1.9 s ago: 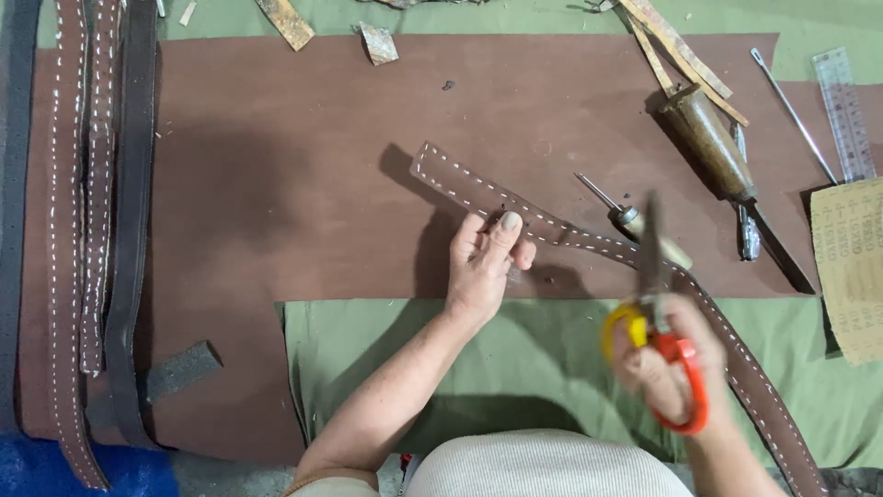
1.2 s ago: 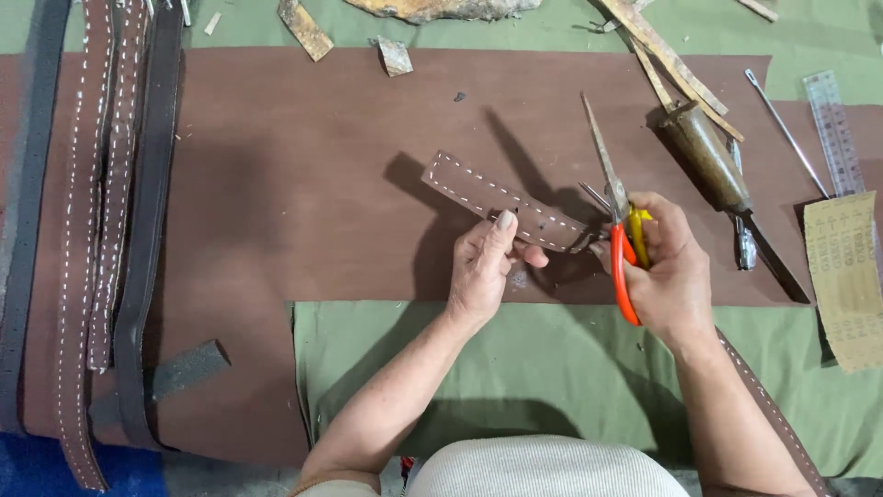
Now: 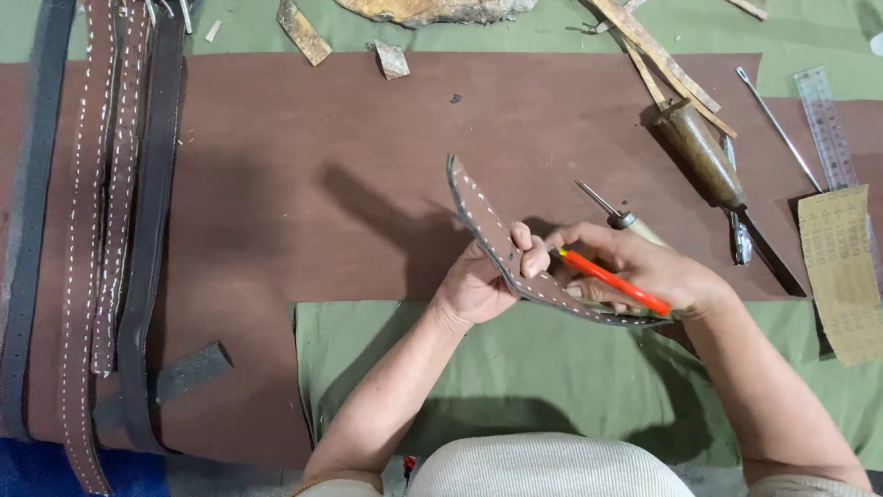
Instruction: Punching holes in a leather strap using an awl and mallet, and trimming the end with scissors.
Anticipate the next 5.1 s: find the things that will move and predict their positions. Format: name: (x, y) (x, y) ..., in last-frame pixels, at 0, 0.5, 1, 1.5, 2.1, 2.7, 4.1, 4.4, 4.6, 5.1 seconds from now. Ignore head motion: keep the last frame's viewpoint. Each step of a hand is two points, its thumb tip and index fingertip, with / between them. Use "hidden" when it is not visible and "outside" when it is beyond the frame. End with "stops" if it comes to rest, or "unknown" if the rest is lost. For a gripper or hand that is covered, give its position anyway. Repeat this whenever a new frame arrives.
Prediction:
brown leather strap with white stitching: (552, 293) (581, 293) (580, 282) (584, 298) (582, 294) (581, 292) (575, 287) (574, 290) (577, 292) (560, 292)
scissors with red and yellow handles: (568, 257) (592, 237) (604, 240) (621, 299) (624, 295) (626, 297) (630, 284) (626, 284) (622, 285) (616, 288)
left hand: (515, 250)/(526, 240) (511, 225)/(514, 221) (528, 221)/(528, 240) (529, 221)/(527, 245) (529, 221)/(526, 245) (529, 223)/(534, 236) (522, 218)/(518, 246) (519, 217)/(515, 246) (521, 218)/(514, 247) (519, 215)/(519, 231)
right hand: (564, 292)/(544, 253) (588, 293)/(589, 230) (587, 283)/(599, 231) (619, 359)/(645, 285) (623, 355)/(646, 285) (625, 361)/(648, 289) (658, 334)/(654, 268) (649, 332)/(647, 267) (645, 337)/(643, 273) (623, 341)/(633, 277)

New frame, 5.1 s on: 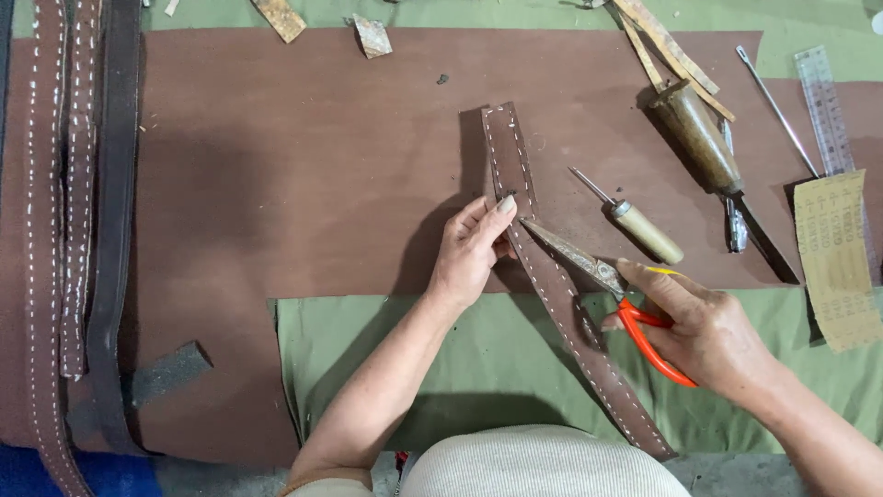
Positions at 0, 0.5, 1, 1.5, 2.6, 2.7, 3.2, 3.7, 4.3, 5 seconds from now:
brown leather strap with white stitching: (552, 283) (542, 279) (541, 279) (542, 283) (531, 288) (530, 287) (528, 288) (533, 288) (550, 280) (558, 274)
scissors with red and yellow handles: (608, 277) (594, 269) (618, 253) (620, 243) (614, 237) (614, 235) (614, 233) (616, 231) (631, 233) (768, 146)
left hand: (509, 202)/(509, 220) (507, 205)/(511, 218) (512, 207)/(503, 228) (512, 208)/(516, 226) (512, 206)/(509, 229) (512, 204)/(510, 236) (511, 201)/(505, 235) (514, 203)/(511, 224) (516, 204)/(516, 227) (540, 228)/(520, 240)
right hand: (615, 331)/(627, 266) (596, 307)/(610, 252) (619, 289)/(644, 233) (629, 260)/(639, 223) (650, 236)/(629, 209) (671, 229)/(632, 210) (663, 226)/(633, 210) (667, 220)/(639, 210) (627, 289)/(643, 213) (754, 191)/(799, 144)

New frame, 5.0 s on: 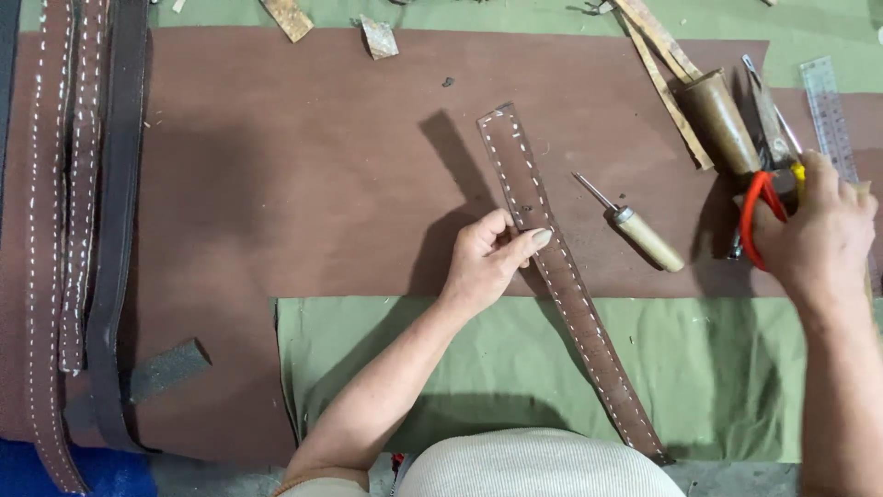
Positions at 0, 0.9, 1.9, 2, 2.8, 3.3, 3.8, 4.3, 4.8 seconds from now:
brown leather strap with white stitching: (563, 283) (549, 308) (592, 313) (586, 309) (593, 308) (567, 286) (571, 288) (571, 284) (561, 271)
awl with pale wooden handle: (636, 231) (636, 231) (636, 231) (636, 231) (643, 230) (689, 299) (650, 333) (668, 348) (624, 322)
left hand: (545, 236)/(525, 247) (486, 183)/(476, 207) (482, 161)/(466, 151) (506, 205)/(493, 196) (554, 266)/(547, 255) (546, 263)/(538, 220) stops
right hand: (760, 203)/(806, 157) (550, 289)/(557, 275) (577, 313)/(581, 300) (575, 305)/(580, 295) (628, 254)/(666, 223) (689, 315)/(704, 300) (639, 364)/(629, 317) (637, 336)/(655, 309) (593, 306)/(604, 288)

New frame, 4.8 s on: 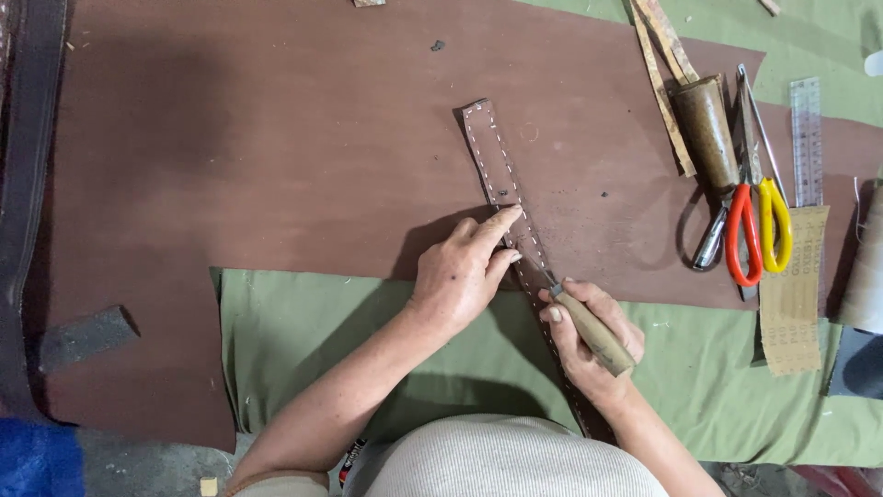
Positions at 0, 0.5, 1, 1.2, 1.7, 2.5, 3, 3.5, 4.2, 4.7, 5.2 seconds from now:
brown leather strap with white stitching: (530, 269) (529, 270) (529, 270) (529, 270) (531, 273) (557, 315) stops
scissors with red and yellow handles: (752, 171) (752, 171) (752, 171) (752, 171) (752, 171) (752, 171) (767, 182) (665, 209) (650, 205) stops
awl with pale wooden handle: (585, 323) (585, 323) (587, 322) (588, 321) (588, 309) (554, 274) (539, 258) (539, 257) (535, 242) (543, 255) (536, 247)
wooden mallet: (709, 134) (709, 134) (709, 134) (709, 134) (709, 134) (709, 134) (709, 134) (709, 134) (736, 135) (832, 338) (562, 261)
left hand: (512, 256)/(516, 211) (511, 257)/(515, 212) (511, 259)/(514, 214) (512, 258)/(515, 213) (510, 261)/(515, 215) (579, 287)/(589, 256) (565, 281)/(565, 255) (563, 275)/(563, 251) (556, 269)/(559, 240) (558, 275)/(567, 250) (566, 289)/(557, 276)
right hand: (557, 306)/(571, 289) (555, 307)/(569, 286) (559, 305)/(574, 283) (557, 303)/(574, 281) (556, 292)/(570, 272) (537, 281)/(547, 262) (731, 250)/(756, 207) (664, 266)/(681, 238) (722, 192)/(758, 179) (778, 391)/(765, 331) (624, 332)/(650, 282)

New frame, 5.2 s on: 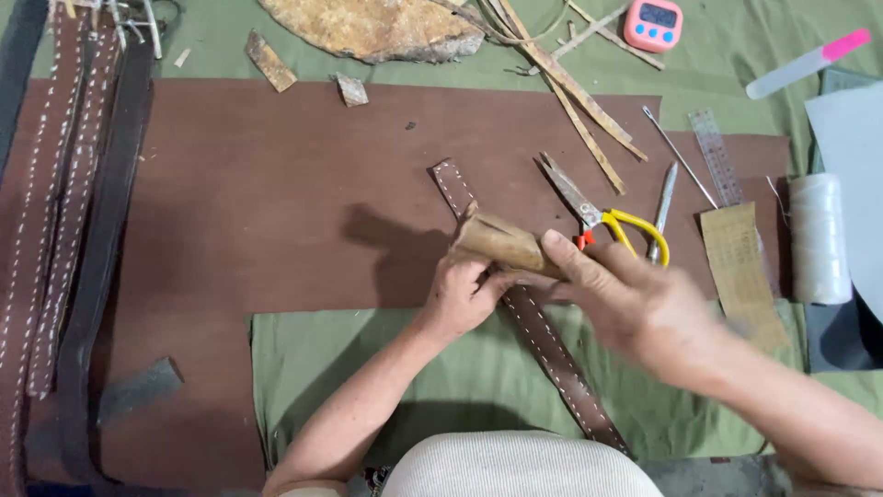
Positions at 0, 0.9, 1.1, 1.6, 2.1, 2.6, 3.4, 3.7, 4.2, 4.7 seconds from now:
awl with pale wooden handle: (501, 252) (490, 241) (489, 239) (483, 234) (468, 228) (471, 233) (463, 245) (457, 237) (453, 238) (438, 229)
wooden mallet: (508, 246) (549, 308) (545, 304) (538, 301) stops
left hand: (523, 274)/(517, 268) (504, 263)/(502, 230) (513, 262)/(494, 234) (496, 256)/(495, 226) (481, 245)/(479, 213) (481, 249)/(483, 223) (486, 262)/(480, 245) (483, 254)/(479, 235) (486, 254)/(464, 242) (465, 239)/(451, 224)
right hand: (567, 296)/(564, 246) (582, 355)/(583, 313) (578, 354)/(578, 311) (568, 350)/(570, 309) stops

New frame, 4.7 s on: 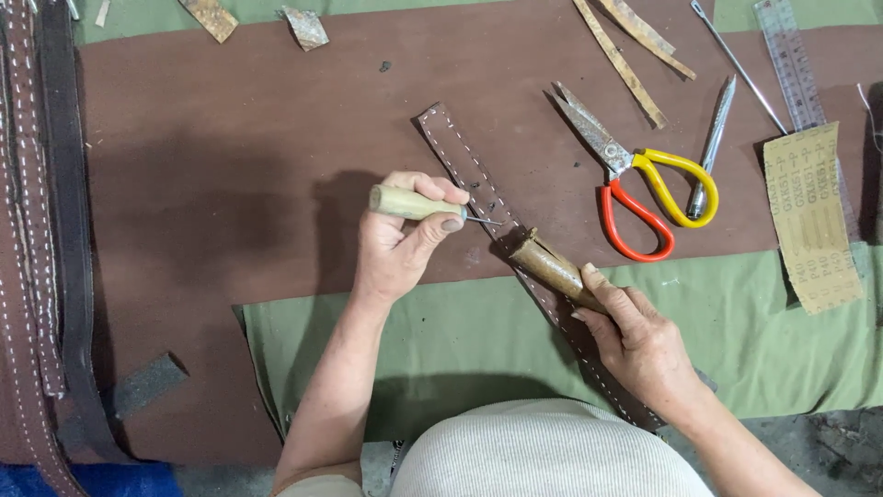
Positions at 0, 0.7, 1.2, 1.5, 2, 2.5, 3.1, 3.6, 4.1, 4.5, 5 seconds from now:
awl with pale wooden handle: (421, 206) (437, 210) (444, 213) (474, 222) (500, 234) (492, 231) (483, 228) (468, 223) (490, 228) (502, 201) (513, 222)
wooden mallet: (550, 266) (553, 267) (553, 267) (554, 269) (622, 253) (495, 235) (561, 273) (544, 267) (547, 267) (544, 269) (544, 261)
left hand: (454, 215)/(436, 198) (473, 217)/(459, 201) (484, 220)/(469, 203) (514, 232)/(498, 213) (529, 247)/(517, 222) (520, 266)/(502, 203) (503, 242)/(512, 213) (530, 231)/(516, 236) (507, 244)/(506, 216) (533, 238)/(477, 129) (513, 234)/(526, 202)
right hand: (584, 318)/(590, 269) (579, 312)/(580, 269) (576, 312)/(579, 269) (578, 312)/(581, 271) (703, 342)/(736, 262) (651, 305)/(634, 270) (603, 325)/(603, 277) (584, 322)/(587, 273) (585, 322)/(587, 271) (586, 322)/(589, 273) (578, 312)/(579, 261)

